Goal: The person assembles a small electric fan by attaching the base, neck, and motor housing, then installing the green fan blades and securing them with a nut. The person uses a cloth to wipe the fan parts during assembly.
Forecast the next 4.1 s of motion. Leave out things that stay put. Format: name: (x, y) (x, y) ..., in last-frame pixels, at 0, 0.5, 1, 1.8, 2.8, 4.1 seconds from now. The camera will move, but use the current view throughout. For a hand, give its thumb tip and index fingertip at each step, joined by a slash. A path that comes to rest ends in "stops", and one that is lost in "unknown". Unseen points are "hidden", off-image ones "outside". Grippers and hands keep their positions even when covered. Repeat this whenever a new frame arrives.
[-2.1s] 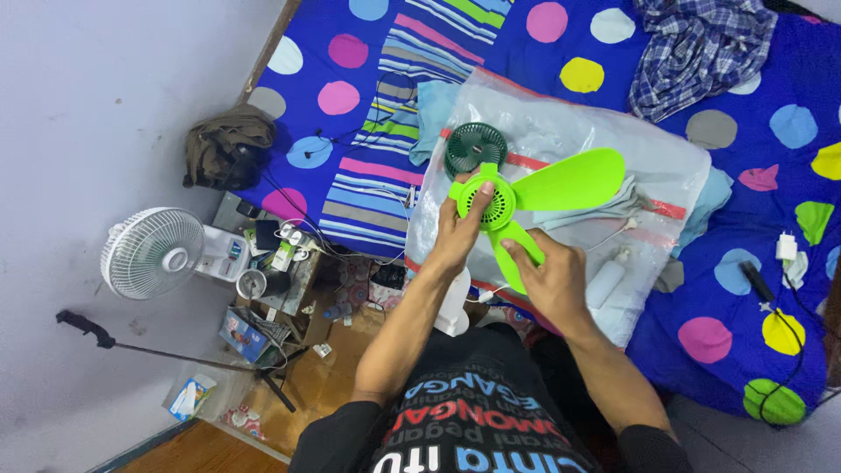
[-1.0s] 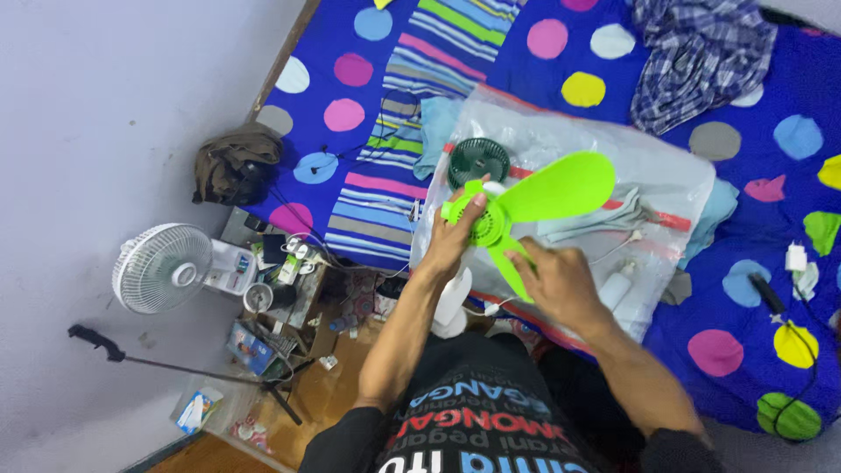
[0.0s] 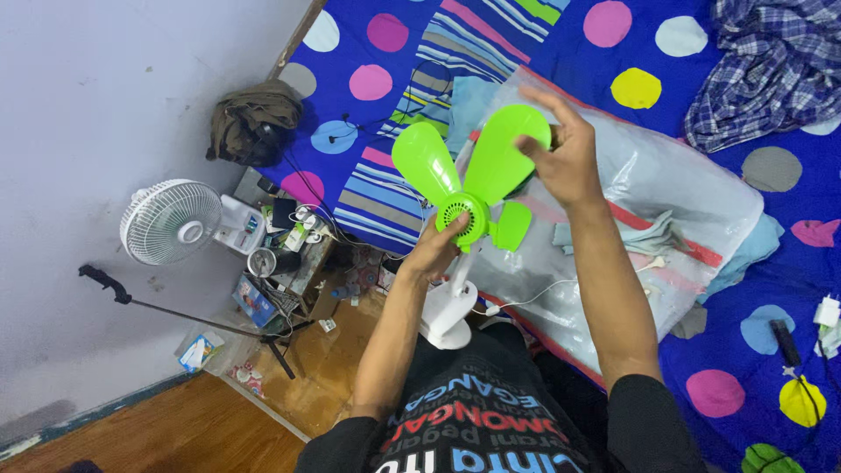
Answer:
small fan with green hub and white clip base: (461, 218) (421, 192) (445, 198) (471, 218) (478, 227) (491, 243)
green fan blade: (506, 151) (417, 121) (461, 114) (503, 126) (523, 140) (599, 213)
green fan blade: hidden (514, 224) (594, 190) (574, 221) (580, 245) (539, 315)
left hand: (465, 215)/(475, 204) (419, 184)/(425, 180) (444, 191)/(451, 183) (468, 210)/(482, 199) (482, 221)/(492, 212) (506, 238)/(513, 229)
right hand: (527, 132)/(528, 102) (511, 228)/(535, 222) (562, 199)/(570, 186) (541, 229)/(547, 211) (535, 249)/(547, 230) (530, 303)/(528, 295)

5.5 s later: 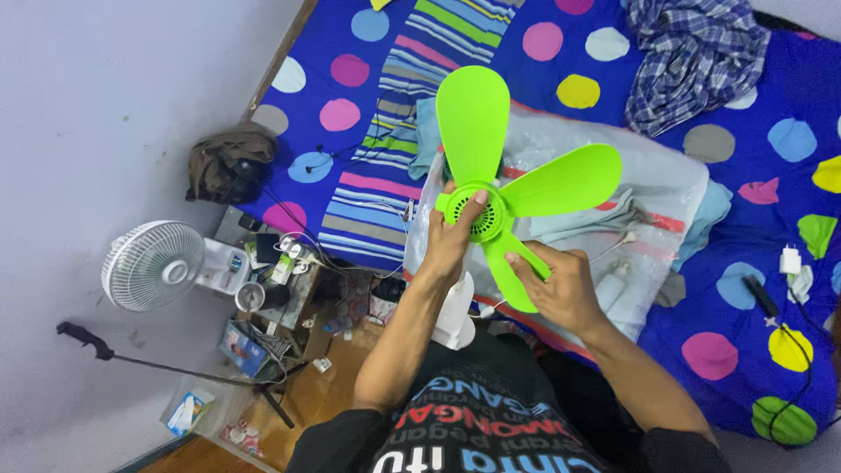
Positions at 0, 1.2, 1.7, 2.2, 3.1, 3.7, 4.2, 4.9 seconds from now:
small fan with green hub and white clip base: (476, 213) (487, 233) (472, 233) (477, 225) (450, 196) (465, 198) (418, 201) (430, 190)
green fan blade: (565, 181) (578, 194) (561, 197) (544, 210) (508, 138) (429, 141) (371, 148) (379, 138)
green fan blade: (516, 272) (547, 287) (530, 286) (511, 266) (515, 227) (512, 136) (455, 138) (465, 120)
green fan blade: (497, 225) (497, 225) (497, 225) (497, 225) (497, 225) (497, 225) (490, 218) (508, 195)
left hand: (482, 198)/(483, 187) (487, 214)/(493, 201) (472, 213)/(479, 200) (486, 214)/(480, 192) (434, 179)/(450, 174) (461, 195)/(466, 186) (412, 194)/(413, 190) (414, 183)/(425, 176)
right hand: (510, 256)/(511, 251) (564, 207)/(573, 194) (548, 214)/(550, 184) (495, 159)/(500, 129) (516, 234)/(525, 218) (548, 139)/(541, 138) (492, 227)/(508, 221) (492, 207)/(483, 196)

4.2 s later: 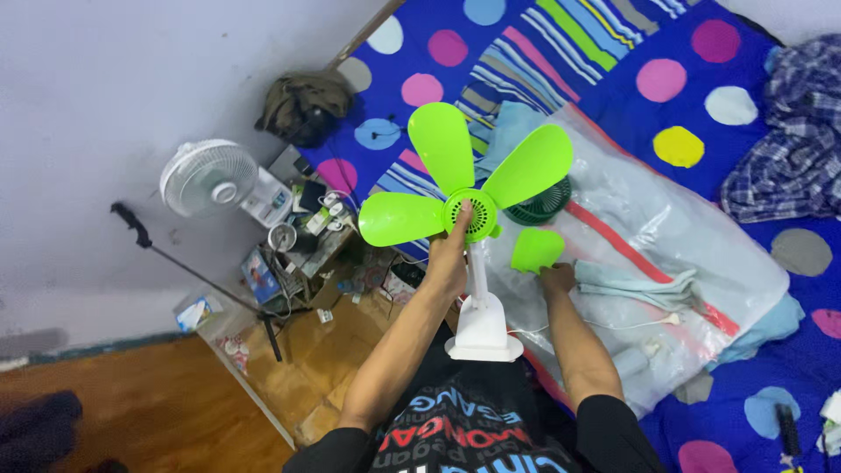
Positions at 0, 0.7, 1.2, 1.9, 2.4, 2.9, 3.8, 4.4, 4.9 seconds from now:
small fan with green hub and white clip base: (469, 214) (485, 212) (505, 219) (506, 223) (506, 236) (527, 252) (535, 253) (529, 245) (541, 245)
green fan blade: (442, 146) (453, 142) (477, 141) (475, 142) (518, 144) (576, 168) (577, 172) (557, 164) (570, 169)
green fan blade: (531, 164) (548, 153) (582, 163) (582, 168) (606, 220) (623, 265) (629, 262) (623, 243) (629, 246)
green fan blade: (536, 248) (565, 244) (582, 258) (579, 269) (552, 306) (534, 317) (543, 317) (548, 306) (556, 305)
left hand: (466, 207)/(469, 201) (471, 201)/(486, 194) (489, 206)/(508, 196) (500, 216)/(507, 205) (507, 228)/(512, 208) (532, 229)/(534, 209) (539, 229)/(546, 228) (537, 230)/(539, 233) (542, 223)/(548, 223)
right hand: (535, 256)/(554, 255) (542, 247)/(537, 232) (559, 262)/(547, 244) (547, 272)/(546, 251) (562, 329)/(547, 304) (535, 305)/(539, 304) (544, 299)/(545, 304) (544, 292)/(549, 291) (550, 301)/(552, 298)

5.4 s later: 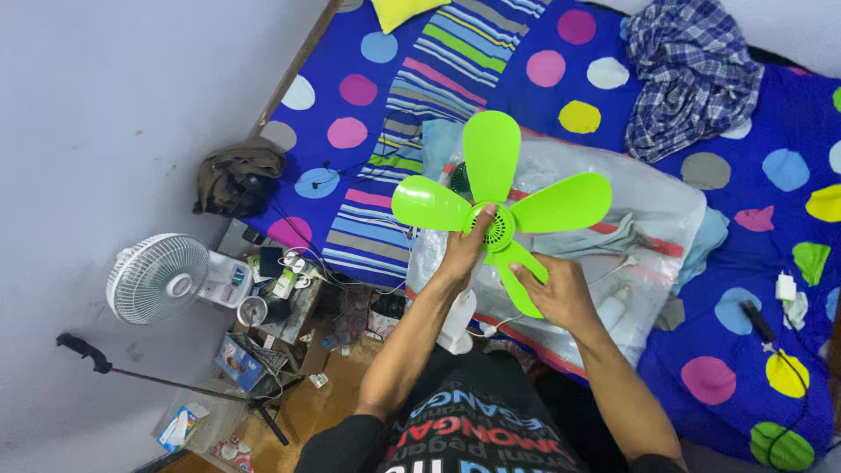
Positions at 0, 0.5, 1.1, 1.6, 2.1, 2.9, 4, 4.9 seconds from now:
small fan with green hub and white clip base: (490, 226) (497, 235) (476, 244) (483, 246) (453, 214) (499, 218) (392, 198) (412, 221)
green fan blade: (491, 155) (494, 161) (478, 171) (524, 182) (459, 138) (430, 242) (360, 247) (367, 271)
green fan blade: (564, 204) (578, 209) (552, 227) (551, 257) (519, 196) (459, 154) (333, 177) (343, 191)
green fan blade: (522, 279) (542, 291) (515, 296) (491, 293) (488, 258) (550, 156) (388, 124) (419, 144)
green fan blade: hidden hidden hidden hidden hidden hidden (483, 236) (528, 206)
left hand: (489, 211)/(496, 208) (503, 221)/(504, 212) (492, 235)/(486, 218) (505, 242)/(479, 203) (458, 196)/(452, 180) (460, 250)/(463, 206) (387, 198)/(411, 194) (415, 220)/(429, 216)
right hand: (512, 269)/(514, 264) (558, 218)/(570, 202) (573, 240)/(562, 205) (514, 189)/(521, 163) (545, 182)/(596, 145) (544, 158)/(562, 138) (478, 247)/(500, 241) (503, 217)/(503, 204)

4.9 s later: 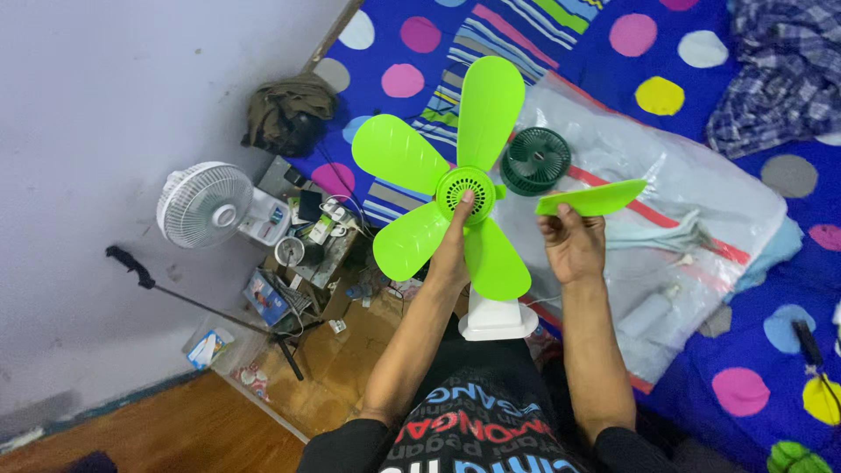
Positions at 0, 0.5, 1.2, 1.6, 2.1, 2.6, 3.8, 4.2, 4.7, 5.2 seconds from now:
small fan with green hub and white clip base: (465, 196) (483, 221) (476, 241) (472, 252) (481, 264) (492, 273) (495, 246) (500, 243) (506, 230) (502, 254)
green fan blade: (410, 240) (417, 256) (408, 265) (399, 272) (407, 260) (422, 247) (426, 236) (433, 235) (464, 162) (432, 204)
green fan blade: (398, 152) (422, 165) (427, 177) (422, 184) (456, 182) (489, 187) (479, 169) (482, 169) (563, 169) (539, 168)
green fan blade: (489, 112) (524, 137) (533, 164) (530, 181) (564, 218) (584, 248) (574, 206) (573, 202) (575, 255) (593, 250)
green fan blade: (591, 198) (584, 234) (570, 259) (568, 283) (558, 320) (536, 337) (556, 301) (554, 294) (503, 297) (526, 316)
left hand: (470, 196)/(484, 192) (484, 220)/(500, 216) (475, 242)/(495, 243) (470, 250)/(494, 256) (478, 259)/(493, 242) (496, 269)/(510, 261) (491, 238)/(505, 225) (502, 235)/(508, 223) (494, 240)/(494, 209) (448, 267)/(478, 226)
right hand: (561, 206)/(563, 191) (559, 238)/(557, 223) (549, 266)/(543, 249) (533, 284)/(539, 265) (564, 331)/(564, 313) (532, 333)/(538, 325) (563, 314)/(555, 300) (560, 288)/(576, 269) (505, 299)/(502, 293) (530, 310)/(531, 291)

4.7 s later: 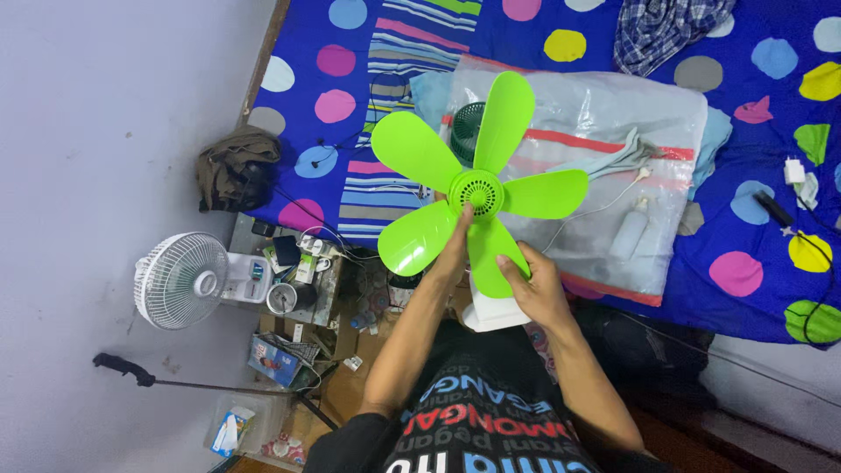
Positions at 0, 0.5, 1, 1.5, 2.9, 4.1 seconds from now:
small fan with green hub and white clip base: (476, 196) (480, 218) (472, 217) (474, 212) (484, 220) (479, 222)
green fan blade: (414, 148) (399, 196) (403, 212) (405, 209) (412, 212) (408, 219)
green fan blade: (505, 121) (483, 128) (448, 141) (450, 140) (460, 140) (455, 149)
green fan blade: (545, 194) (558, 183) (541, 169) (539, 164) (560, 171) (547, 174)
green fan blade: (497, 259) (523, 266) (525, 259) (523, 256) (547, 266) (536, 264)
left hand: (468, 208)/(457, 182) (435, 249)/(448, 201) (456, 210)/(465, 192) (463, 206)/(470, 190) (466, 207)/(477, 187) (465, 211)/(477, 197)
right hand: (498, 260)/(495, 256) (524, 259)/(518, 242) (515, 249)/(520, 241) (515, 241)/(520, 242) (536, 213)/(532, 200) (553, 178)/(552, 169)

